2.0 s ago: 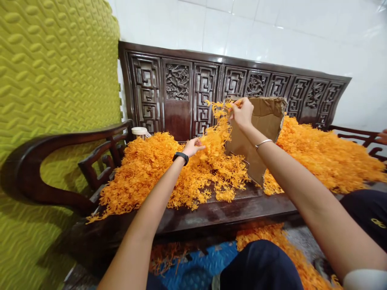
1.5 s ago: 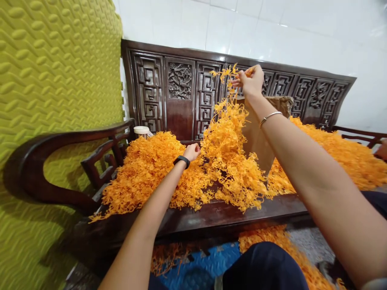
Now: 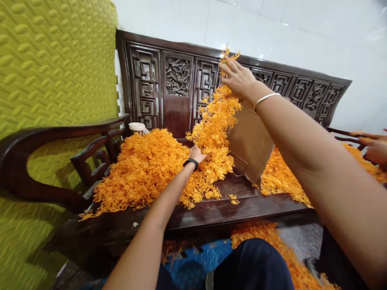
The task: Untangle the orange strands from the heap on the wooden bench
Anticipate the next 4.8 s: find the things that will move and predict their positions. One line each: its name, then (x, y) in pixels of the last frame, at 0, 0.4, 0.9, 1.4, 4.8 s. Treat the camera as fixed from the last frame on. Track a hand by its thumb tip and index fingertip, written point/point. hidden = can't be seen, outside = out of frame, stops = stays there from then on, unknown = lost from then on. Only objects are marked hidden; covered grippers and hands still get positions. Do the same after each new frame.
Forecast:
orange plastic flower strand: (223, 98) (220, 105) (228, 97) (240, 83) hidden
tangled clump of orange strands: (213, 160) (216, 167) (221, 165) (219, 169) (213, 170)
left hand: (210, 154)/(198, 147) (213, 149)/(208, 140) (213, 161)/(204, 141) (215, 165)/(205, 149) (203, 129)/(191, 104)
right hand: (215, 87)/(226, 80) (213, 105)/(216, 98) (221, 84)/(226, 77) (234, 55)/(234, 44) unknown

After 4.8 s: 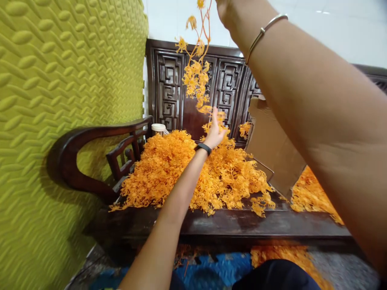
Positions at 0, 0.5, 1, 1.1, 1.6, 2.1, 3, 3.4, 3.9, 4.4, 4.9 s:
orange plastic flower strand: hidden (199, 72) (198, 84) (198, 89) (200, 77) (237, 131) outside outside outside outside outside
tangled clump of orange strands: (236, 176) (243, 164) (245, 164) (244, 170) stops
left hand: (226, 132)/(215, 106) (269, 184)/(269, 166) (286, 182)/(283, 176) (290, 184)/(279, 181) (244, 185)/(236, 183) (179, 181)/(178, 180) (180, 240)/(182, 234) (170, 244)/(165, 243) outside outside outside

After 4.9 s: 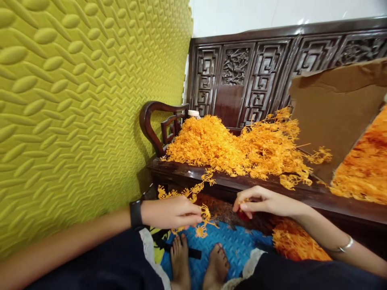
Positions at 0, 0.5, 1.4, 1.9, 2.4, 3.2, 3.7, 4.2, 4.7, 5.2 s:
orange plastic flower strand: (192, 205) (199, 211) (194, 258) (171, 228) (189, 238) (180, 245) (189, 217) (181, 216) (183, 259) (197, 224)
left hand: (203, 221)/(191, 231) (212, 234)/(199, 240) (216, 235)/(203, 245) (203, 196)/(196, 206) (217, 221)/(213, 231) (209, 210)/(201, 219) (204, 193)/(199, 198) (201, 187)/(196, 191) (209, 244)/(198, 245) (211, 212)/(207, 213)
right hand: (242, 208)/(235, 214) (211, 172)/(204, 173) (209, 172)/(202, 170) (196, 176)/(197, 185) (228, 217)/(240, 220) (244, 186)/(250, 194) (220, 143)/(222, 140) (194, 179)/(199, 195) (250, 257)/(265, 260) (228, 151)/(227, 153)

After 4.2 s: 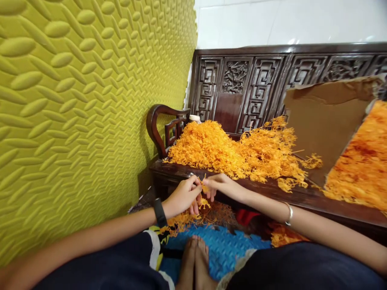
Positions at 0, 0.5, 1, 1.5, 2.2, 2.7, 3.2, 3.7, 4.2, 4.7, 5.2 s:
orange plastic flower strand: (189, 213) (194, 252) (205, 221) (196, 208) (193, 228) (200, 257) (196, 214) (188, 211) (182, 222) (201, 233) (210, 245)
left hand: (207, 186)/(202, 190) (219, 239)/(208, 240) (219, 209)/(215, 211) (211, 180)/(211, 179) (223, 211)/(220, 214) (240, 254)/(223, 249) (217, 194)/(217, 196) (209, 182)/(213, 185) (197, 174)/(199, 185) (229, 225)/(218, 245) (253, 247)/(228, 256)
right hand: (202, 178)/(205, 194) (258, 251)/(271, 254) (231, 153)/(230, 156) (221, 143)/(223, 147) (225, 220)/(232, 225) (266, 257)/(273, 253) (230, 157)/(233, 160) (224, 149)/(226, 143) (197, 174)/(194, 198) (225, 240)/(220, 244) (244, 254)/(247, 259)

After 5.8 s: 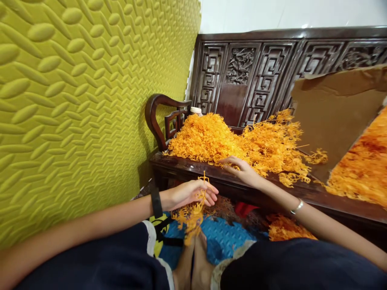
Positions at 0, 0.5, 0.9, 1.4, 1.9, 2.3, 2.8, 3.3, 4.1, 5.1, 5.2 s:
orange plastic flower strand: (193, 214) (178, 205) (186, 201) (189, 204) (175, 214) (172, 211) (184, 212) (192, 209) (196, 208) (191, 248) (189, 249)
left hand: (211, 186)/(220, 194) (203, 173)/(208, 173) (201, 169)/(207, 164) (201, 171)/(204, 177) (210, 186)/(202, 193) (202, 189)/(189, 193) (197, 180)/(204, 187) (198, 169)/(206, 178) (199, 166)/(205, 180) (248, 226)/(217, 248) (235, 222)/(208, 244)
right hand: (224, 165)/(218, 163) (203, 165)/(206, 176) (189, 187)/(195, 187) (202, 187)/(205, 197) (208, 195)/(211, 201) (233, 223)/(242, 229) (223, 161)/(217, 159) (201, 165)/(197, 172) (198, 193)/(202, 197) (236, 241)/(234, 243) (250, 250)/(254, 249)

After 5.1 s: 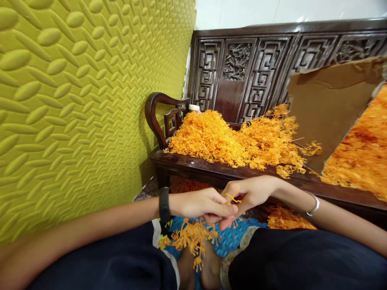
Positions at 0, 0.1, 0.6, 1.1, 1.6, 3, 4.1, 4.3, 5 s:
orange plastic flower strand: (195, 234) (193, 233) (197, 210) (183, 209) (197, 202) (179, 247) (198, 190) (201, 198) (195, 215)
left hand: (246, 210)/(219, 231) (234, 207)/(210, 228) (202, 160)/(204, 176) (200, 158)/(201, 174) (204, 169)/(196, 163) (209, 243)/(190, 240) (205, 174)/(198, 177) (210, 191)/(207, 192) (202, 204)/(207, 199)
right hand: (235, 225)/(234, 228) (248, 233)/(252, 233) (219, 152)/(213, 148) (192, 199)/(185, 189) (197, 181)/(196, 183) (232, 221)/(237, 218) (198, 175)/(207, 176) (211, 188)/(214, 192) (234, 194)/(232, 201)

